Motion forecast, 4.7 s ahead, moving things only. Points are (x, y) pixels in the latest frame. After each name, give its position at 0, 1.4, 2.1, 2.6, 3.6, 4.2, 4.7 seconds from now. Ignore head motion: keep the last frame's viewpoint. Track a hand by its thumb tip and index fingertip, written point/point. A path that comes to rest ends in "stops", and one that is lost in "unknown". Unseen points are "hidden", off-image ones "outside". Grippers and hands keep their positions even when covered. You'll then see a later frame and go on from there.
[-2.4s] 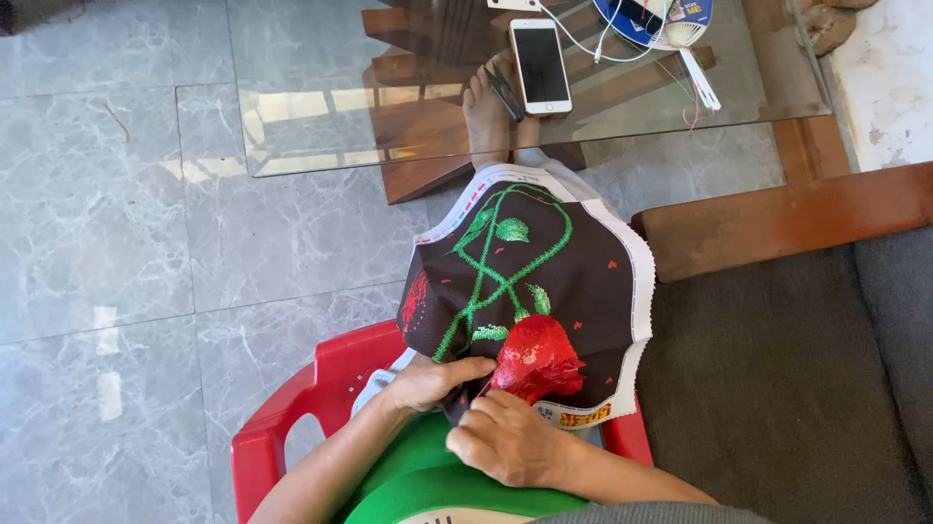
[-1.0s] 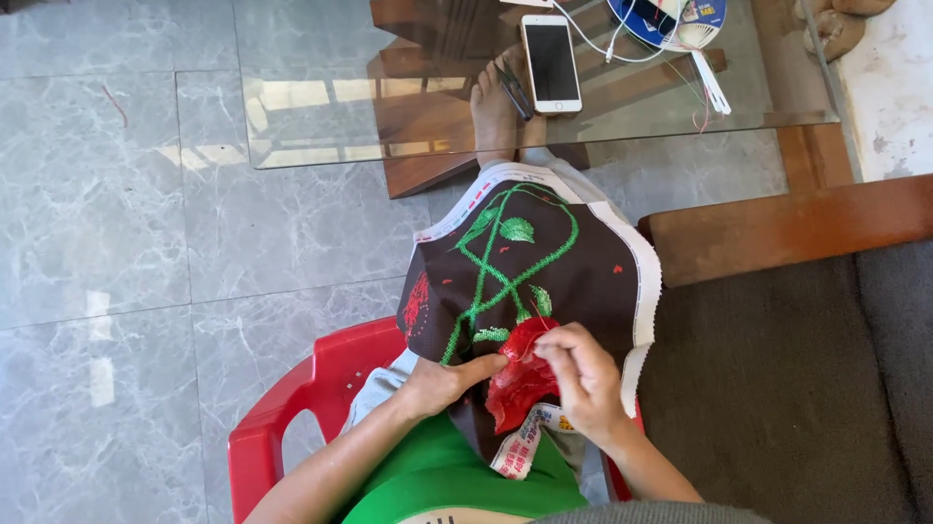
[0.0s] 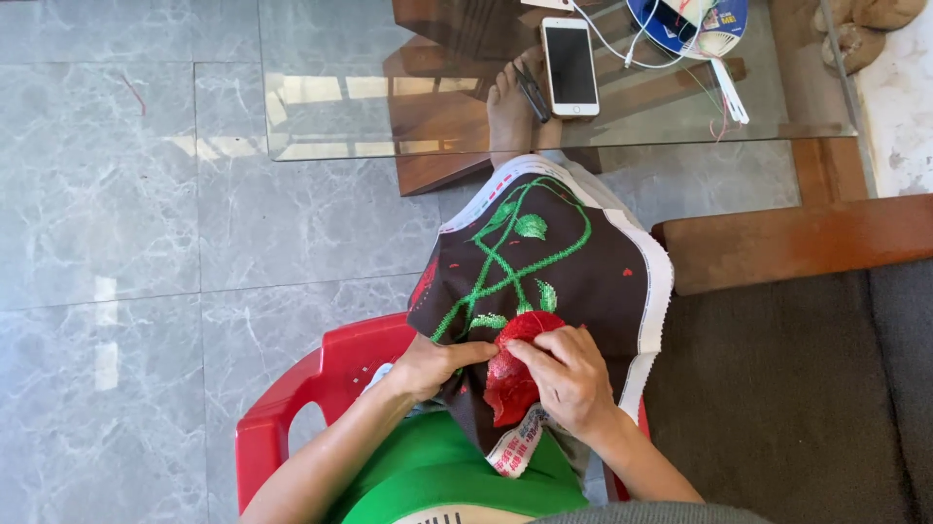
needle with red thread: (503, 344) (508, 348) (511, 355) hidden hidden hidden (517, 360)
right hand: (523, 349)/(511, 341) (534, 357)/(515, 343) (519, 353)/(510, 356) (524, 359)/(520, 345) (476, 431)/(475, 440) (549, 387)/(536, 378) (536, 368)/(527, 356)

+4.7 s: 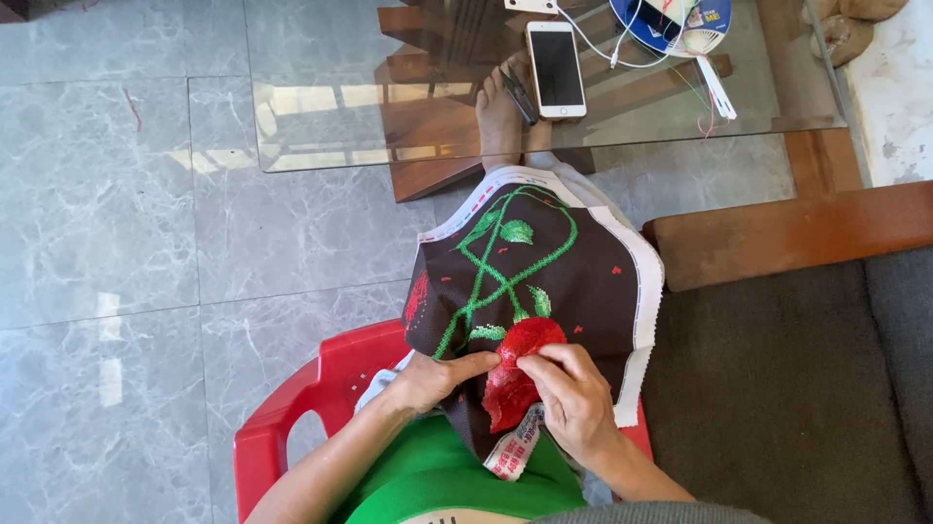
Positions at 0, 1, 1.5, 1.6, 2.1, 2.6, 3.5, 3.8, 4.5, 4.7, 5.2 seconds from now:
rose cross-stitch fabric: (532, 304) (531, 304) (527, 304) (528, 304) (529, 313) (696, 358) (599, 340) (552, 348) (547, 327) stops
needle with red thread: (512, 361) (512, 355) (512, 352) (509, 350) (502, 310) hidden hidden hidden (526, 353) (523, 349) (516, 339)
left hand: (502, 354)/(505, 336) (502, 355)/(503, 338) (495, 361)/(492, 339) (487, 357)/(485, 324) (484, 298)/(478, 275) (705, 443)/(715, 330) (475, 394)/(518, 378) (432, 461)/(450, 401) (464, 385)/(477, 352) (464, 392)/(480, 353) (467, 396)/(482, 353)
right hand: (531, 368)/(522, 356) (540, 363)/(518, 352) (518, 365)/(520, 344) (552, 355)/(558, 327) (633, 309)/(667, 273) outside (600, 443)/(566, 419) (581, 447)/(543, 429) (534, 367)/(526, 357) (501, 360)/(502, 351) (499, 369)/(488, 360)

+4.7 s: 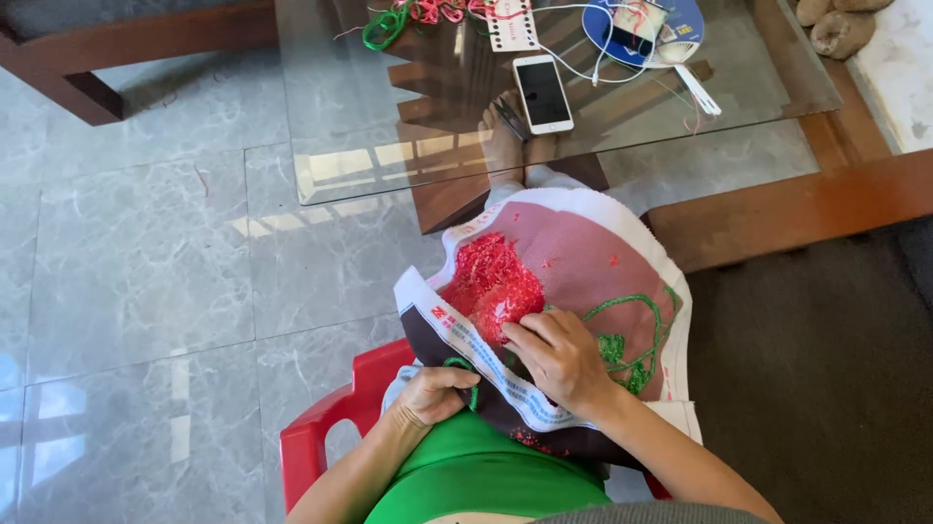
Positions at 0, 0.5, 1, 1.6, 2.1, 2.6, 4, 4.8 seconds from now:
needle with red thread: (524, 329) (516, 320) (508, 311) (521, 320) (535, 316) (482, 369) (512, 334) (509, 332)
left hand: (479, 381)/(492, 345) (483, 385)/(495, 346) (469, 358)/(465, 328) (420, 317)/(380, 282) (464, 358)/(459, 342) (502, 338)/(495, 345) (502, 339)/(500, 337) (497, 335)/(494, 336)
right hand: (504, 340)/(503, 330) (504, 350)/(494, 343) (510, 320)/(506, 322) (544, 296)/(533, 307) (563, 297)/(555, 297) (502, 387)/(484, 385) (539, 328)/(522, 320) (531, 324)/(518, 316)

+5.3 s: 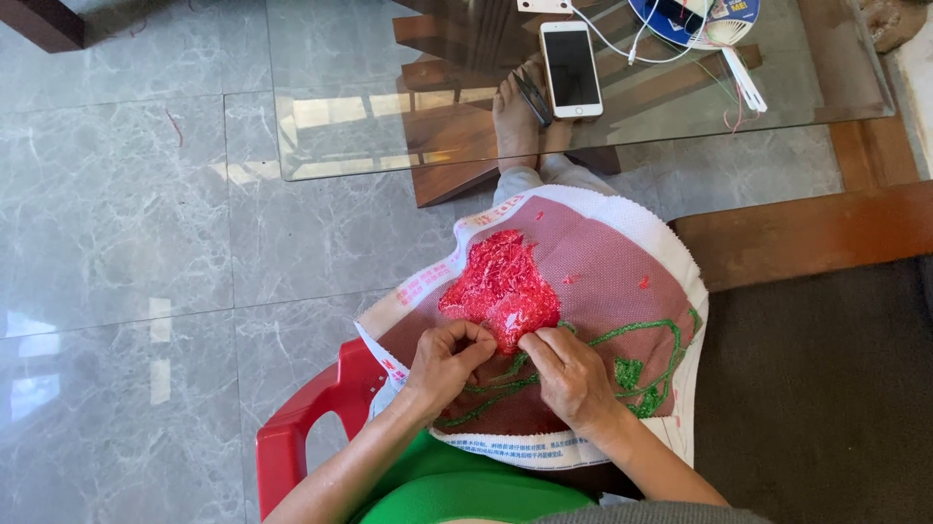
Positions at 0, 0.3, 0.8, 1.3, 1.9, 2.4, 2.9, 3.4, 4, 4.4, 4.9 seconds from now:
needle with red thread: (510, 348) (510, 344) (510, 351) (500, 342) (487, 329) (492, 338) (493, 334) (507, 327) (492, 327) (500, 318) (501, 319)
left hand: (494, 342)/(494, 348) (495, 340)/(494, 349) (496, 350)/(493, 355) (498, 353)/(494, 352) (477, 337)/(480, 318) (507, 361)/(495, 318) (512, 360)/(496, 325) (510, 358)/(501, 326) (510, 359)/(493, 307) (516, 360)/(496, 308) (509, 361)/(490, 300)
right hand: (540, 338)/(522, 335) (533, 338)/(523, 337) (526, 348)/(521, 339) (511, 346)/(507, 328) (498, 333)/(501, 330) (498, 336)/(492, 339) (500, 328)/(495, 332) (521, 339)/(514, 336) (495, 327)/(499, 333) (508, 322)/(504, 323) (494, 341)/(499, 339)

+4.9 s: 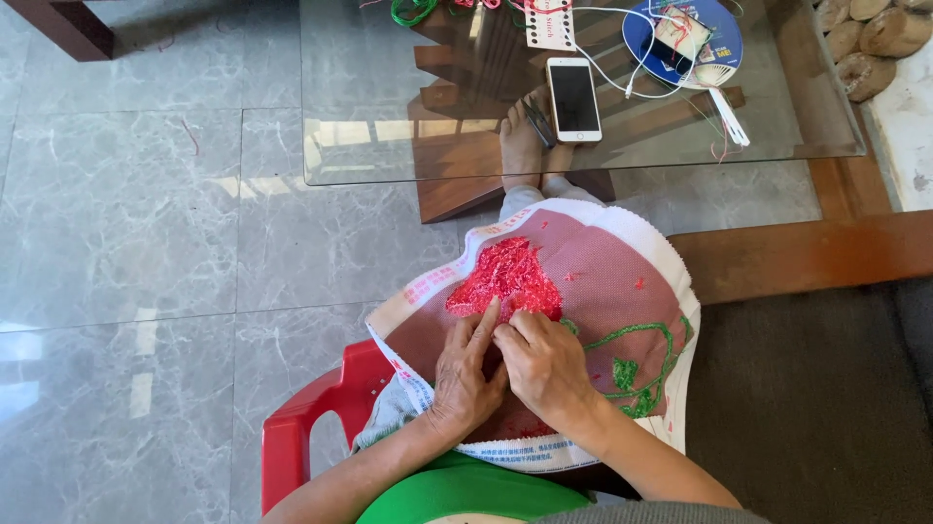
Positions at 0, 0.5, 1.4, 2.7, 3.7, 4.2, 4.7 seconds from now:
needle with red thread: (507, 314) (510, 312) (503, 383) (519, 348) stops
left hand: (510, 361)/(495, 301) (520, 361)/(502, 306) (513, 345)/(518, 361) (501, 338)/(498, 340) stops
right hand: (498, 339)/(502, 338) (521, 309)/(514, 323) (498, 415)/(496, 422) (530, 349)/(532, 348) stops

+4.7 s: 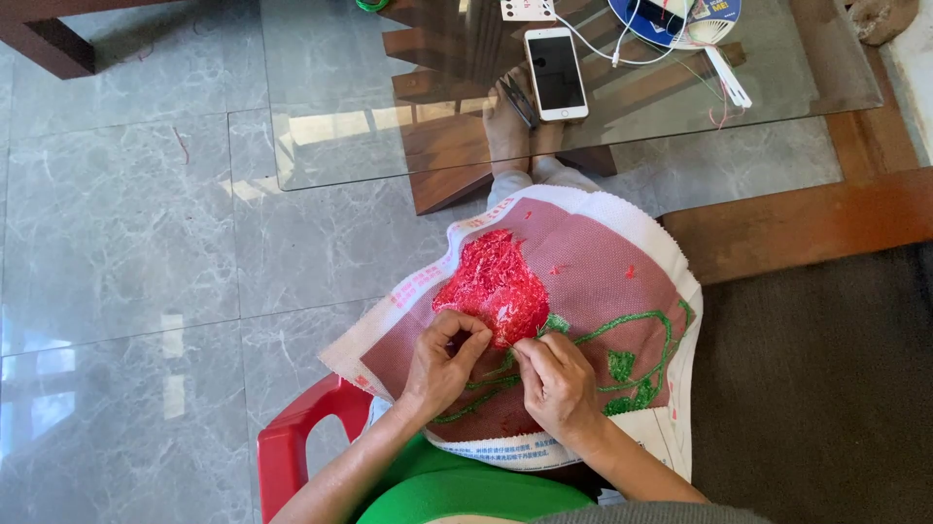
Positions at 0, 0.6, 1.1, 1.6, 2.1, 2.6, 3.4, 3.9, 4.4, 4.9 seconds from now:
needle with red thread: (506, 346) (506, 347) (506, 345) (500, 342) (499, 342) (497, 341) (499, 322) (518, 308) (511, 325) (463, 321)
left hand: (486, 333)/(485, 336) (487, 332)/(485, 337) (487, 333)/(485, 337) (483, 332)/(481, 336) (483, 331)/(481, 336) (488, 344)/(489, 339) (480, 306)/(480, 312) (506, 310)/(507, 297) (509, 338)/(516, 319) (445, 275)/(448, 286)
right hand: (519, 348)/(518, 347) (520, 349)/(518, 350) (518, 348)/(517, 348) (513, 342)/(514, 342) (506, 340)/(510, 339) (503, 342)/(505, 335) (506, 333)/(508, 318) (531, 320)/(522, 317) (518, 339)/(510, 310) (487, 321)/(499, 265)

